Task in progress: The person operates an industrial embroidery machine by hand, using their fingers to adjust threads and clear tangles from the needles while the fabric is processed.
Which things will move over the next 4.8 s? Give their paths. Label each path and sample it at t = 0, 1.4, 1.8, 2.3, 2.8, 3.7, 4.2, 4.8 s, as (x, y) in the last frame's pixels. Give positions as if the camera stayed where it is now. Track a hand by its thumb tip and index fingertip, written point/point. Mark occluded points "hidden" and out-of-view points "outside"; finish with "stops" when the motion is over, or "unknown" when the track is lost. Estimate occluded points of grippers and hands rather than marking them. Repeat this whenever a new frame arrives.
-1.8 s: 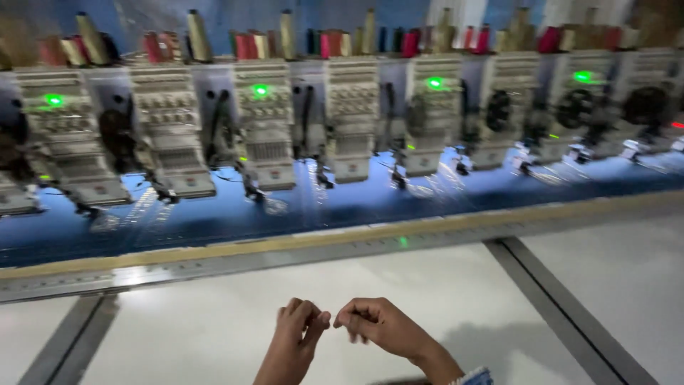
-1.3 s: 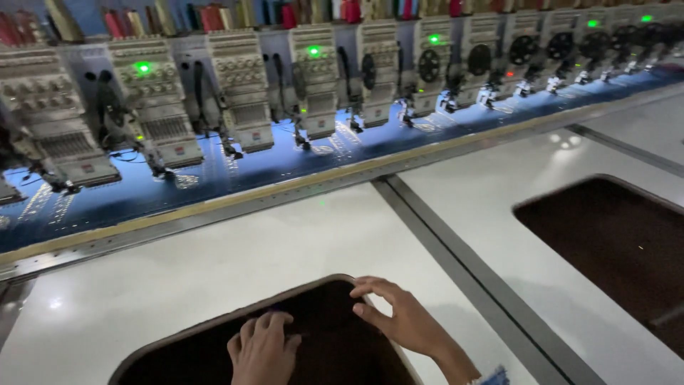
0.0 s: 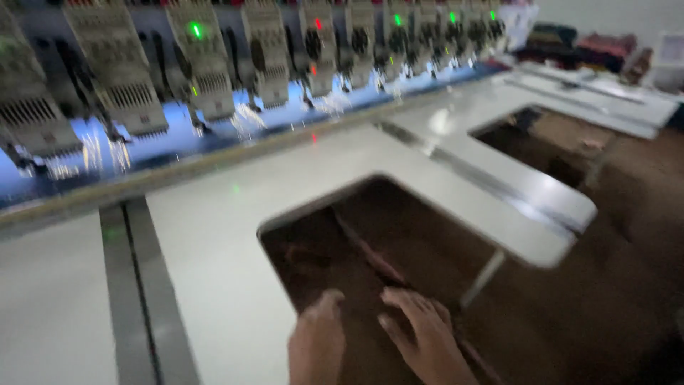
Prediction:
thin pale embroidery thread: hidden hidden hidden hidden (309, 93) (308, 76) (317, 95) (313, 87)
left hand: (333, 310)/(341, 298) (350, 98)/(350, 95) (335, 98)/(335, 99) (311, 95)/(313, 96) (310, 98)/(313, 101) (308, 85)/(312, 88) (313, 83)/(314, 84) (311, 89)/(313, 90)
right hand: (385, 319)/(383, 298) (368, 103)/(366, 99) (348, 104)/(346, 105) (316, 90)/(315, 90) (310, 89)/(311, 88) (308, 67)/(308, 65) (328, 109)/(321, 108) (316, 89)/(314, 90)

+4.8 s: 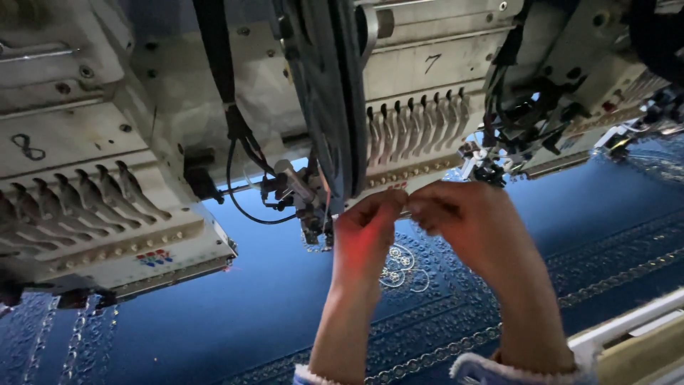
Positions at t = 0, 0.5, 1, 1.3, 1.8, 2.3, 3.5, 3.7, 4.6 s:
thin pale embroidery thread: (406, 196) (400, 194) (398, 190) (397, 188) (393, 193) (369, 244) (385, 225) (383, 225) (369, 260)
left hand: (397, 202)/(406, 202) (390, 205)/(387, 220) (386, 194)/(398, 190) (387, 190)/(391, 189) (390, 191)/(386, 195) (400, 249)/(387, 275) (383, 219)/(382, 237) (383, 221)/(379, 242) (380, 266)/(393, 277)
right hand: (416, 210)/(408, 206) (407, 191)/(407, 191) (412, 180)/(408, 175) (411, 176)/(406, 172) (402, 180)/(395, 174) (401, 249)/(400, 253) (391, 208)/(391, 204) (389, 213)/(386, 210) (408, 353)/(399, 353)

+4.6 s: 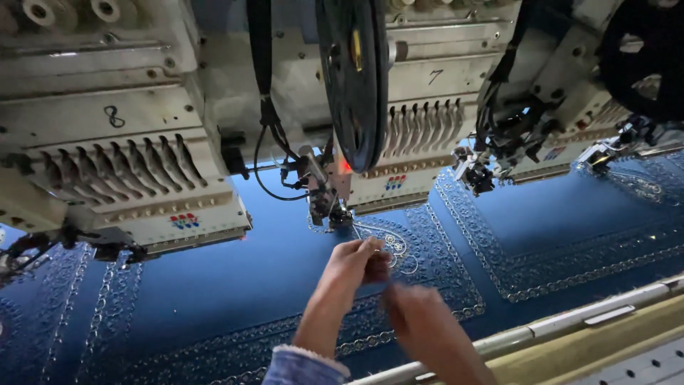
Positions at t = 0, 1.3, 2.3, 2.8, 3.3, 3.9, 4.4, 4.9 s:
left hand: (378, 239)/(388, 249) (370, 295)/(385, 291) (375, 265)/(378, 258) (370, 240)/(374, 238) (373, 233)/(375, 257) (369, 242)/(370, 245) (356, 235)/(366, 244) (372, 245)/(374, 209)
right hand: (394, 313)/(387, 312) (390, 241)/(382, 235) (376, 273)/(369, 279) (384, 242)/(380, 242) (385, 247)/(380, 247) (384, 251)/(381, 245) (384, 252)/(380, 246) (388, 220)/(390, 218)

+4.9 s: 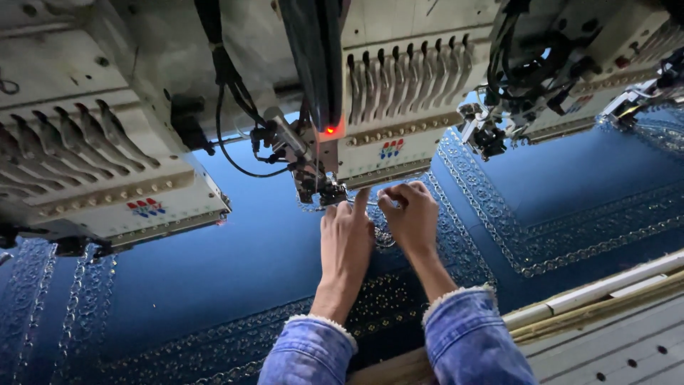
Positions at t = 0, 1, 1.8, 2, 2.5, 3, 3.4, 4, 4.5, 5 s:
left hand: (367, 224)/(368, 184) (365, 219)/(360, 192) (364, 217)/(360, 190) (362, 218)/(361, 190) (360, 216)/(360, 189) (364, 217)/(362, 190) (366, 217)/(365, 193) (370, 217)/(365, 193) (367, 216)/(364, 193) (361, 213)/(355, 193)

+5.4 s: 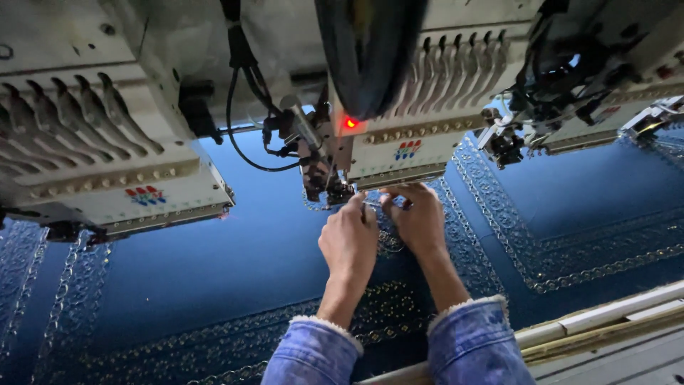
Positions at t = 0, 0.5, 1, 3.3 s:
thin pale embroidery thread: (372, 203) (383, 196) (369, 215) (356, 222)
left hand: (366, 208)/(362, 196) (377, 195)/(382, 193) (379, 237)/(381, 265) (341, 246)/(344, 265)
right hand: (383, 204)/(383, 191) (391, 202)/(387, 187) (385, 202)/(391, 225) outside

